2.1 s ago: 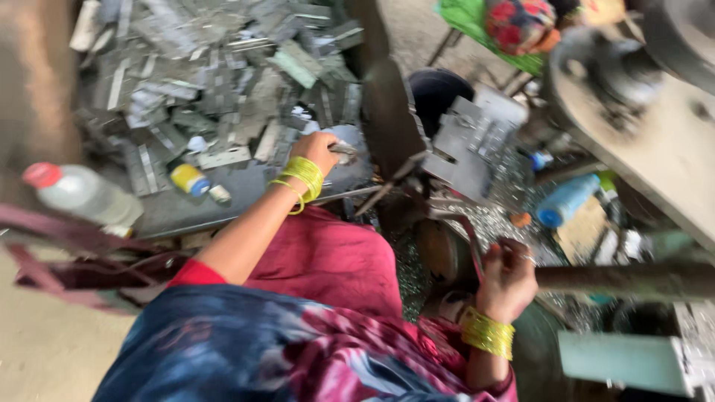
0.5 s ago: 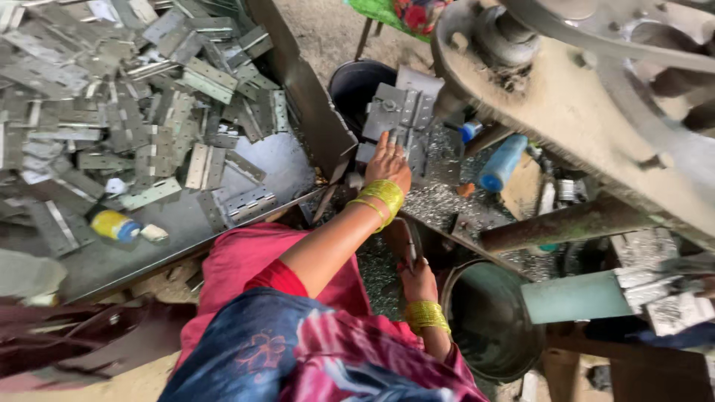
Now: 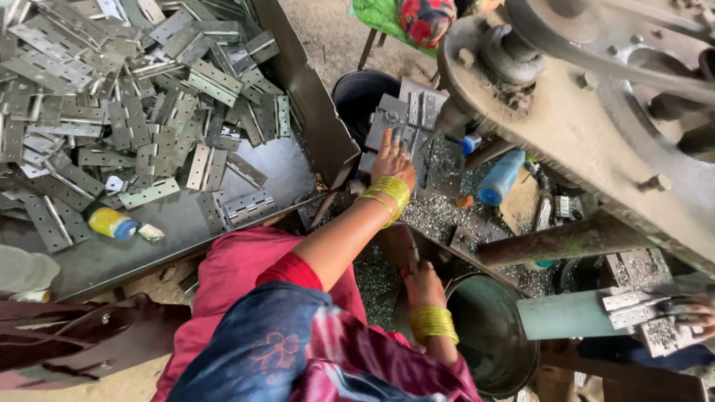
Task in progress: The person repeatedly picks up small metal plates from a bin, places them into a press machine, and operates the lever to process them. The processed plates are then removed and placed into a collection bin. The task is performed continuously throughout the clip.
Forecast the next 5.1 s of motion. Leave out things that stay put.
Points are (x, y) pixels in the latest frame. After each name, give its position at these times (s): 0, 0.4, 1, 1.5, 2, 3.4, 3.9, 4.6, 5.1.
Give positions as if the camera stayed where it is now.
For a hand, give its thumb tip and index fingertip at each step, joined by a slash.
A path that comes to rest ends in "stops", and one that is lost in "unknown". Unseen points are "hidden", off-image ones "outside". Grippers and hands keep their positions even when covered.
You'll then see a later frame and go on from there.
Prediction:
press lever handle: (412, 252) (411, 255) (419, 239) (430, 238) (420, 232) (420, 247) (413, 249) (420, 217) (422, 229)
steel hinge plate: (407, 141) (409, 129) (409, 130) (422, 149) (407, 147) (412, 126) (416, 131) stops
steel hinge plate: (207, 169) (207, 169) (207, 169) (207, 169) (207, 169) (207, 169) (207, 169) (216, 173) (395, 166)
left hand: (408, 168)/(402, 158) (410, 160)/(410, 148) (403, 167)/(406, 149) (436, 165)/(433, 158) (408, 177)/(404, 167) (407, 161)/(406, 152) (377, 184)/(382, 170) (231, 194)/(231, 183) (390, 170)/(380, 159)
right hand: (405, 266)/(420, 265) (405, 270)/(417, 268) (432, 240)/(452, 229) (445, 223)/(455, 216) (424, 238)/(436, 227) (413, 262)/(427, 258) (433, 256)/(433, 249) (453, 207)/(455, 199) (438, 219)/(443, 215)

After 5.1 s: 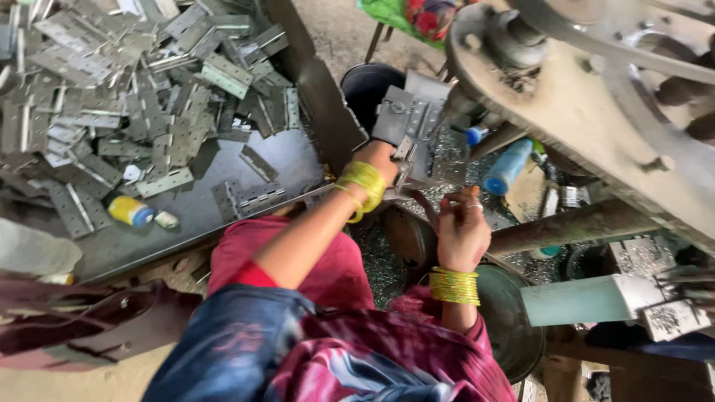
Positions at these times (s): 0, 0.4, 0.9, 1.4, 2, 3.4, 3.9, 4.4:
press lever handle: (430, 214) (428, 216) (423, 228) (418, 236) (412, 243) (421, 238) (432, 223) (427, 216)
steel hinge plate: (422, 119) (422, 119) (425, 112) (429, 100) (430, 98) hidden hidden hidden
steel hinge plate: (403, 154) (409, 156) (413, 144) (415, 131) (415, 130) (417, 117) (436, 137) (411, 152)
left hand: (398, 159)/(388, 148) (410, 181)/(401, 167) (409, 167)/(404, 159) (405, 158)/(403, 144) (413, 155)/(410, 144) (412, 146)/(410, 138) (440, 159)/(437, 158) (407, 180)/(400, 174)
right hand: (446, 205)/(451, 200) (443, 214)/(448, 212) (426, 242)/(442, 234) (415, 246)/(427, 251) (405, 260)/(416, 258) (414, 252)/(429, 254) (448, 204)/(457, 198) (437, 213)/(443, 205)

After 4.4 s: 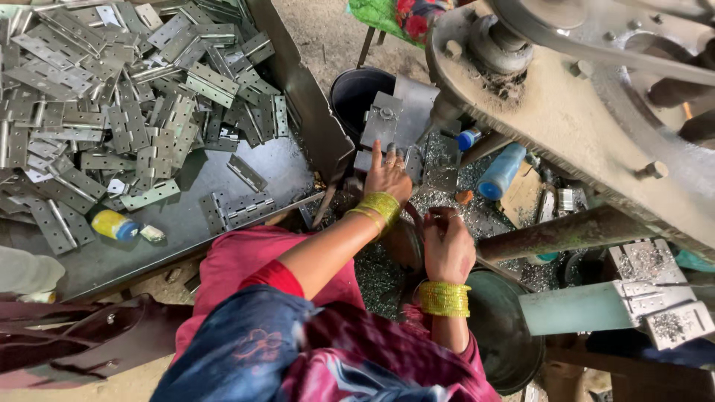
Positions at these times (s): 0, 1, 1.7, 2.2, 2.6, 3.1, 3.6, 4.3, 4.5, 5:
press lever handle: (417, 223) (409, 250) (416, 247) (418, 238) (419, 220) (419, 221) (416, 220) (412, 249) (409, 249) (418, 244)
steel hinge plate: (400, 157) (398, 138) (407, 119) (412, 126) (412, 126) (412, 126) (412, 126) (414, 118) (414, 116) (420, 104)
steel hinge plate: (250, 209) (250, 209) (250, 209) (250, 209) (263, 191) (338, 184) (401, 161) (403, 149) (403, 148) (407, 133)
left hand: (398, 186)/(391, 180) (402, 158)/(403, 142) (398, 159)/(403, 145) (296, 198)/(302, 181) (254, 200)/(252, 186) (331, 188)/(334, 179) (417, 183)/(407, 166) (408, 176)/(400, 165) (408, 170)/(400, 167) (403, 161)/(402, 157)
right hand: (428, 220)/(433, 212) (398, 263)/(410, 259) (411, 263)/(425, 259) (448, 231)/(458, 218) (442, 197)/(459, 190) (436, 208)/(453, 197) (428, 217)/(443, 208) (403, 262)/(415, 269) (401, 262)/(415, 262) (411, 261)/(423, 260)

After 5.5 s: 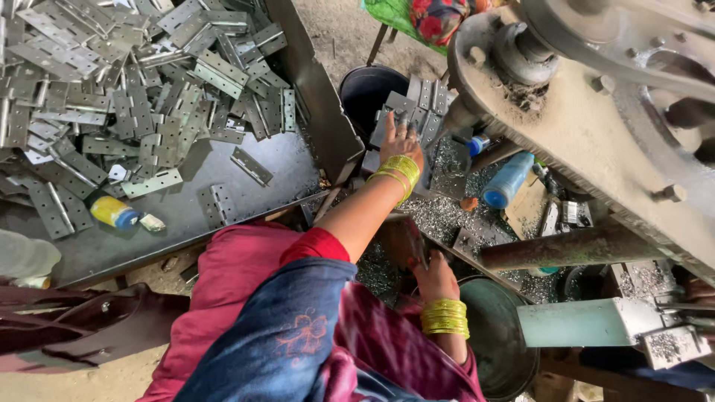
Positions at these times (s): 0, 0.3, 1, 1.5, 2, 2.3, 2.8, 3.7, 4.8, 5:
press lever handle: (420, 246) (410, 256) (421, 246) (416, 249) (413, 252) (420, 250) (420, 248) (415, 249) (428, 234) (429, 236)
steel hinge plate: (416, 125) (417, 124) (418, 155) (412, 150) (412, 141) (408, 144) (414, 125) (424, 128) stops
steel hinge plate: (217, 205) (217, 205) (217, 205) (217, 205) (217, 205) (217, 205) (217, 205) (217, 205) (396, 176) (411, 170)
left hand: (409, 158)/(412, 143) (419, 154)/(420, 137) (414, 190)/(421, 170) (411, 174)/(406, 164) (409, 168)/(409, 151) (398, 182)/(398, 180) (411, 159)/(411, 157) (369, 180)/(381, 170) (390, 189)/(395, 184) (420, 200)/(427, 177)
right hand: (412, 267)/(425, 264) (397, 276)/(411, 278) (421, 253)/(435, 241) (404, 266)/(416, 263) (407, 265)/(418, 268) (412, 266)/(424, 263) (413, 265)/(428, 258) (433, 254)/(442, 247) (448, 223)/(454, 221) (445, 223)/(453, 222)

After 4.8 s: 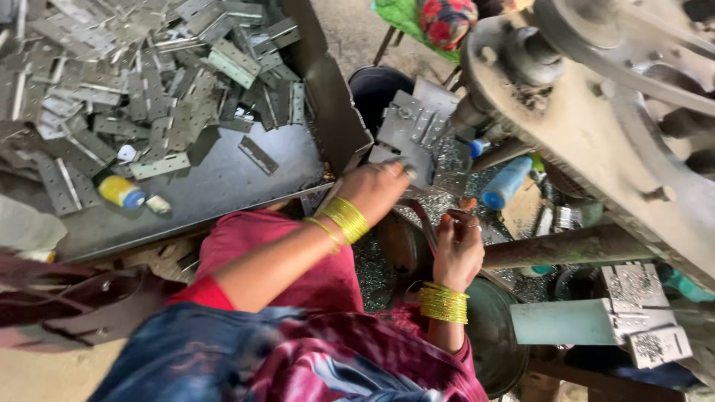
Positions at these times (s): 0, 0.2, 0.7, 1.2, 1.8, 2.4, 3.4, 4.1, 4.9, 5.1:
press lever handle: (427, 229) (428, 231) (410, 250) (409, 251) (406, 252) (417, 237) (423, 226) (411, 248) (418, 242) (409, 252)
steel hinge plate: (430, 127) (430, 127) (431, 120) (435, 110) (436, 98) hidden hidden hidden hidden hidden
steel hinge plate: (400, 170) (414, 167) (414, 150) (417, 138) (418, 127) (417, 130) (415, 153) (417, 141) (424, 123) (423, 123)
left hand: (393, 183)/(397, 180) (420, 197)/(428, 175) (412, 180)/(405, 175) (414, 164)/(413, 154) (414, 160)/(414, 154) (402, 167)/(407, 152) (409, 181)/(402, 179) (417, 165)/(413, 148) (413, 157)/(410, 148) (422, 146)/(418, 140)
right hand: (448, 219)/(453, 217) (444, 219)/(451, 218) (402, 269)/(416, 264) (400, 268)/(412, 269) (401, 268)/(411, 266) (424, 248)/(443, 237) (433, 224)/(441, 219) (402, 269)/(417, 262) (411, 262)/(425, 258) (398, 271)/(410, 266)

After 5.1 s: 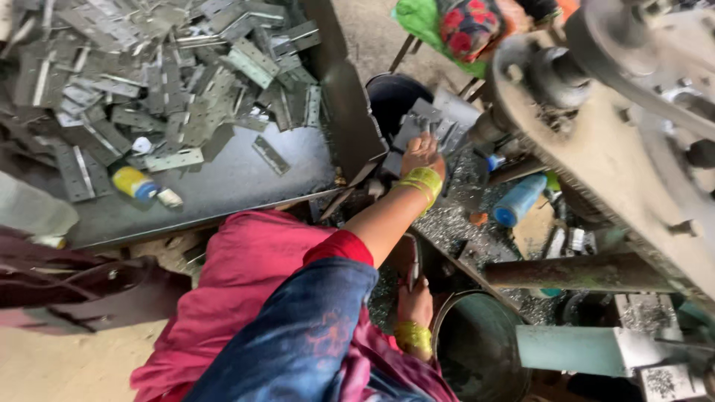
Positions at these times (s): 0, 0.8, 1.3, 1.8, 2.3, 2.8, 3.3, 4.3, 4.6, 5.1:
press lever handle: (414, 264) (436, 232) (436, 240) (431, 238) (412, 262) (416, 263) (428, 257) (444, 249) (436, 239) (419, 259)
steel hinge plate: (439, 134) (446, 141) (446, 141) (447, 138) (448, 132) (453, 121) (455, 112) hidden hidden hidden
steel hinge plate: (270, 155) (296, 181) (429, 173) (429, 166) (428, 161) (435, 151) (436, 140) (436, 164) (428, 171) (430, 150)
left hand: (436, 157)/(432, 150) (280, 171)/(285, 164) (422, 187)/(429, 165) (425, 188)/(421, 182) (425, 186)/(423, 182) (428, 179)/(430, 169) (422, 164)/(429, 150) (448, 183)/(438, 186) (409, 198)/(409, 189) (422, 175)/(435, 151)
right hand: (402, 282)/(414, 279) (457, 219)/(465, 218) (440, 249)/(453, 240) (419, 260)/(445, 229) (403, 283)/(415, 283) (412, 276)/(424, 274) (415, 275)/(428, 275) (471, 230)/(482, 222) (449, 234)/(459, 228) (412, 278)/(423, 271)

